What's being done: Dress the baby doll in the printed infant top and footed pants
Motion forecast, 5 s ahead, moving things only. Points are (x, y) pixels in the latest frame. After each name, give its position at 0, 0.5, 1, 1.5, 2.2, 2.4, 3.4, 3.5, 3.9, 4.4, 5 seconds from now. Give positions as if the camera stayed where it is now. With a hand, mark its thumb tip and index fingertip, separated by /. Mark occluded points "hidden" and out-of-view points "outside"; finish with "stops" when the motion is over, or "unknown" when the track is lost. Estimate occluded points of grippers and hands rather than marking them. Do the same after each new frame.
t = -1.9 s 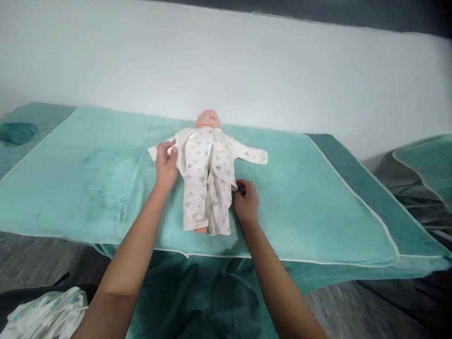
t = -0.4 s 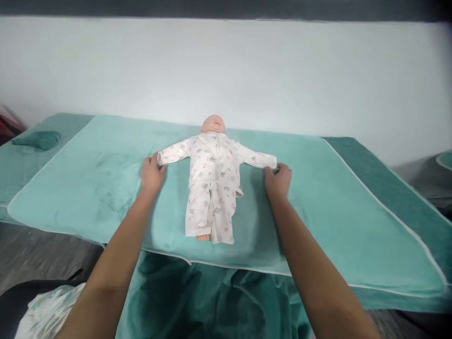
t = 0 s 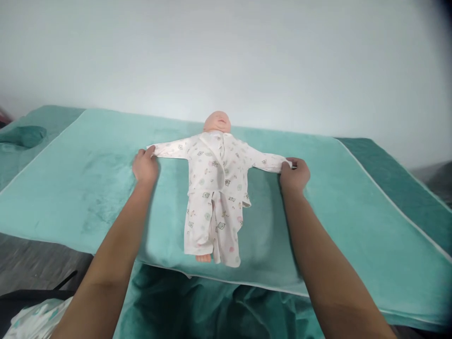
left hand: (153, 158)/(155, 148) (174, 151)/(178, 146) (220, 133)/(219, 133) (215, 132)/(220, 129) (214, 132)/(223, 132) (213, 133)/(221, 133) (212, 132)/(221, 129) (211, 134)/(221, 129) (209, 134)/(219, 135) stops
right hand: (286, 165)/(286, 161) (258, 142)/(255, 143) (227, 132)/(228, 139) (226, 125)/(223, 128) (226, 131)/(222, 134) (226, 131)/(223, 135) (223, 133)/(220, 133) (220, 134)/(220, 133) (223, 137)/(220, 133) (230, 135)/(224, 135) (231, 133)/(222, 134)

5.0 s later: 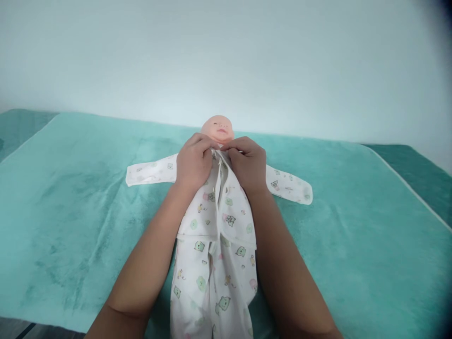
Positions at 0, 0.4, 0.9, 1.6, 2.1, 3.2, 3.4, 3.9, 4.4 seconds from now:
left hand: (204, 150)/(220, 151) (204, 149)/(219, 149) (204, 150)/(217, 151) (205, 150)/(221, 147) (206, 150)/(222, 148) (205, 159)/(219, 156) (210, 165)/(220, 164) (217, 170)/(222, 168) (214, 169)/(223, 167)
right hand: (234, 151)/(222, 151) (234, 150)/(223, 148) (237, 154)/(221, 155) (234, 153)/(222, 152) (234, 153)/(219, 152) (220, 161)/(226, 165) (223, 170)/(223, 172) (232, 169)/(227, 167) (231, 166)/(225, 164)

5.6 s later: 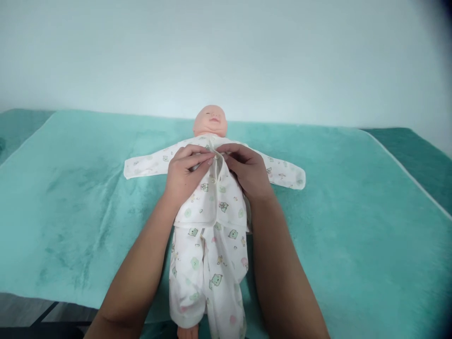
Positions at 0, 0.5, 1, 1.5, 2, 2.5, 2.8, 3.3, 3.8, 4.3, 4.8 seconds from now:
left hand: (211, 161)/(218, 155) (207, 160)/(214, 161) (208, 160)/(216, 156) (198, 161)/(215, 159) (198, 159)/(213, 160) (198, 161)/(212, 163) (199, 162)/(217, 156) (205, 160)/(215, 157) (208, 155)/(211, 157) (197, 162)/(214, 155) (204, 167)/(210, 169)
right hand: (221, 156)/(218, 152) (216, 162)/(216, 151) (215, 163)/(214, 152) (216, 157)/(215, 152) (212, 156)/(213, 158) (217, 158)/(215, 155) (216, 157)/(215, 155) (217, 158)/(216, 155) (218, 157)/(217, 154) (224, 157)/(222, 157) (217, 162)/(232, 175)

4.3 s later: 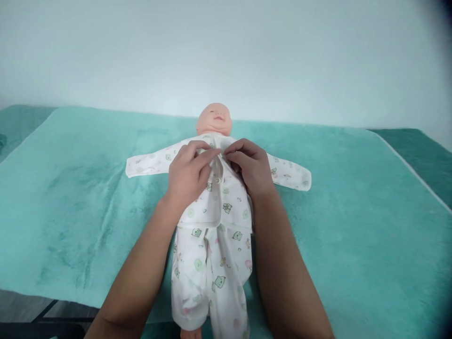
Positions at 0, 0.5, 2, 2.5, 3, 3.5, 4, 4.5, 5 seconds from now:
left hand: (202, 161)/(218, 154) (209, 166)/(215, 168) (220, 175)/(214, 183) (220, 181)/(216, 184) (217, 181)/(214, 184) (213, 181)/(214, 178) (212, 185)/(209, 178) (215, 182)/(214, 180) (216, 192)/(216, 193)
right hand: (229, 156)/(227, 156) (223, 162)/(237, 176) (222, 174)/(224, 180) (220, 188)/(224, 179) (218, 188)/(222, 176) (218, 188)/(224, 176) (216, 192)/(223, 176) (219, 184)/(222, 174) (219, 215)/(226, 205)

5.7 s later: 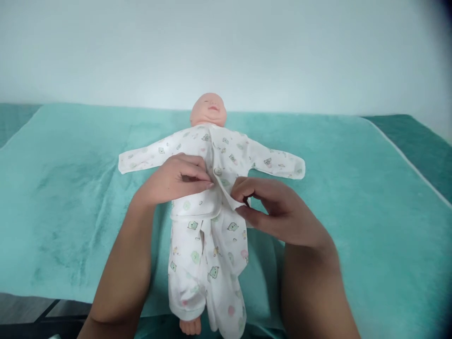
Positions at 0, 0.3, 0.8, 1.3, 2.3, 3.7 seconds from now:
white printed infant top: (214, 168) (203, 167) (206, 179) (209, 175) (215, 208) (201, 178)
white printed infant pants: (208, 269) (208, 269) (208, 269) (208, 269) (204, 317) (205, 302)
left hand: (213, 185)/(211, 192) (200, 155)/(192, 174) (164, 156)/(163, 146) (133, 173)/(125, 158) outside/(184, 331) unknown
right hand: (236, 208)/(241, 211) (217, 225)/(227, 236) (244, 173)/(239, 180) (268, 173)/(282, 156) outside (240, 184)/(230, 174)

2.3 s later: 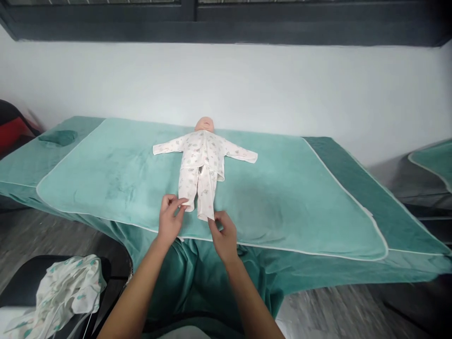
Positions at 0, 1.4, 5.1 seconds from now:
crumpled white garment with teal print: (67, 292) (67, 292) (162, 255)
right hand: (210, 218)/(210, 222) (218, 156)/(216, 155) (158, 284)/(164, 237)

